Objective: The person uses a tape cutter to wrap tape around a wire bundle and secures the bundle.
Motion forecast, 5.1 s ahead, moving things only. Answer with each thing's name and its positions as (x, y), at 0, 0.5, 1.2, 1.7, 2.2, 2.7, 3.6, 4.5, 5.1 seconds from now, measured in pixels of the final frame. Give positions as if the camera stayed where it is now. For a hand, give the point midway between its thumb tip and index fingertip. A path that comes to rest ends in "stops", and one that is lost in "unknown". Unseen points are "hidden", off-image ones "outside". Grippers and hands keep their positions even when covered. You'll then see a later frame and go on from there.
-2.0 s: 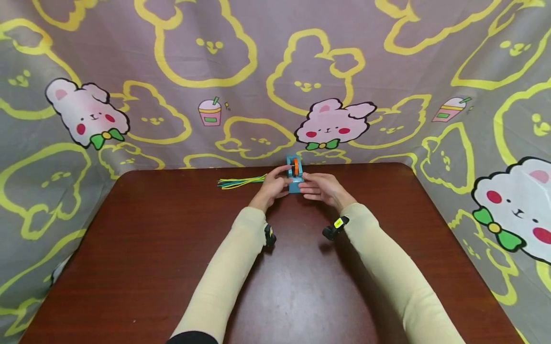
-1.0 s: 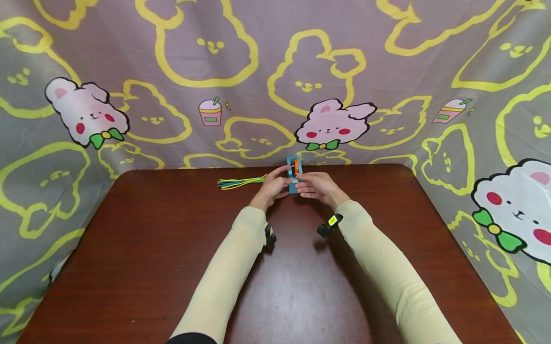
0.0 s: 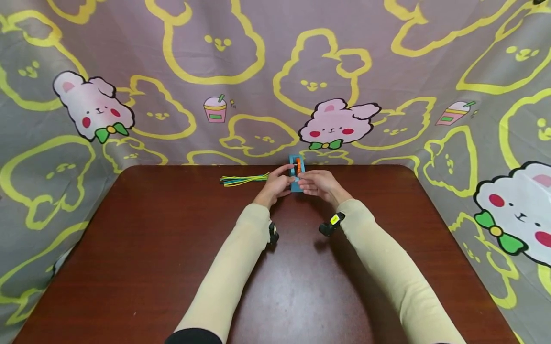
right hand: (299, 175) (299, 175) (298, 175) (299, 177) (300, 180) (300, 181) (300, 186) (301, 190) (302, 192)

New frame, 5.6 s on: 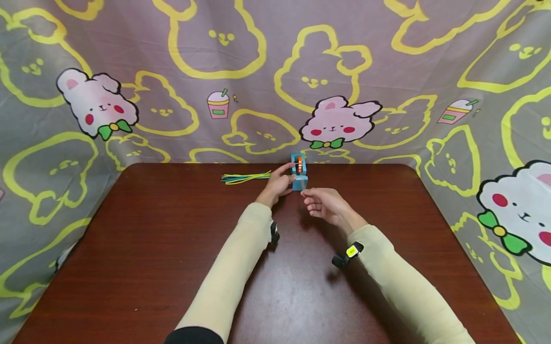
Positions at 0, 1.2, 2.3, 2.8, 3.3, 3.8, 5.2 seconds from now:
translucent reddish tape strip: (302, 183) (303, 186) (304, 189) (304, 190) (304, 191) (304, 192) (304, 198)
right hand: (303, 193) (305, 199) (306, 205) (305, 208) (306, 210) (306, 213) (307, 220)

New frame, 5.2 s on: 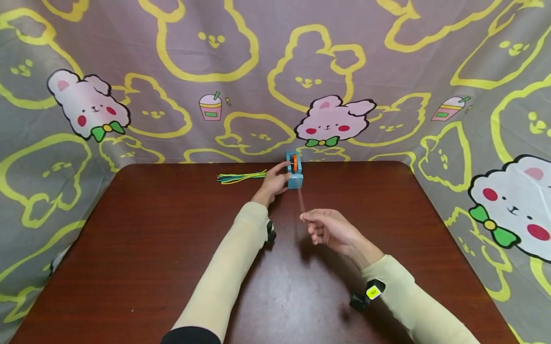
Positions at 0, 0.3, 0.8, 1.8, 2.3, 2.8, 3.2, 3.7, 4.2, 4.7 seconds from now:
left hand: (290, 168) (290, 168) (290, 168) (290, 168) (290, 168) (285, 166) (254, 163) (241, 171) stops
right hand: (303, 218) (303, 221) (305, 222) (310, 230) stops

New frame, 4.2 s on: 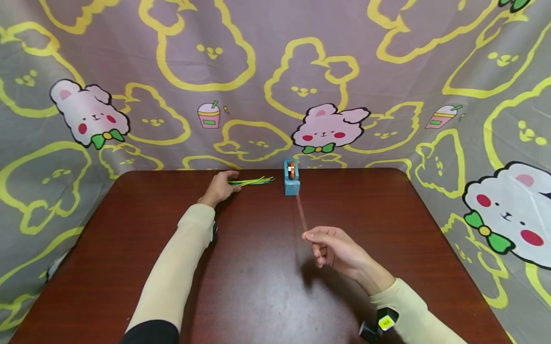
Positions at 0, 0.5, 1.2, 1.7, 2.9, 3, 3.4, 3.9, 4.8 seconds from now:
left hand: (239, 180) (240, 180) (241, 185) (242, 188) (241, 190) stops

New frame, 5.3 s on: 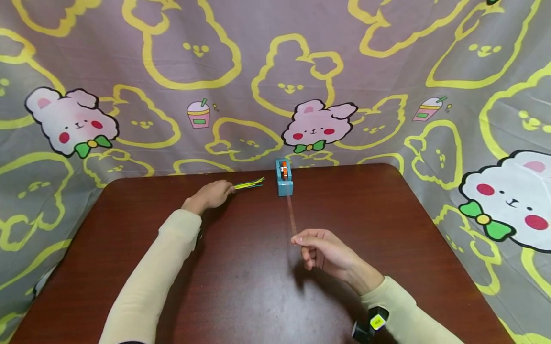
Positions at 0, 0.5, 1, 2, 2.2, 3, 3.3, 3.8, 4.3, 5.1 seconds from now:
yellow, green and blue wire bundle: (240, 186) (239, 189) (241, 193) (258, 207) (266, 209) (288, 219) (293, 223) (299, 228) (303, 231) (305, 232)
left hand: (234, 191) (233, 194) (234, 199) (250, 214) (257, 217) (276, 225) (281, 230) (286, 235) (289, 240) (291, 240)

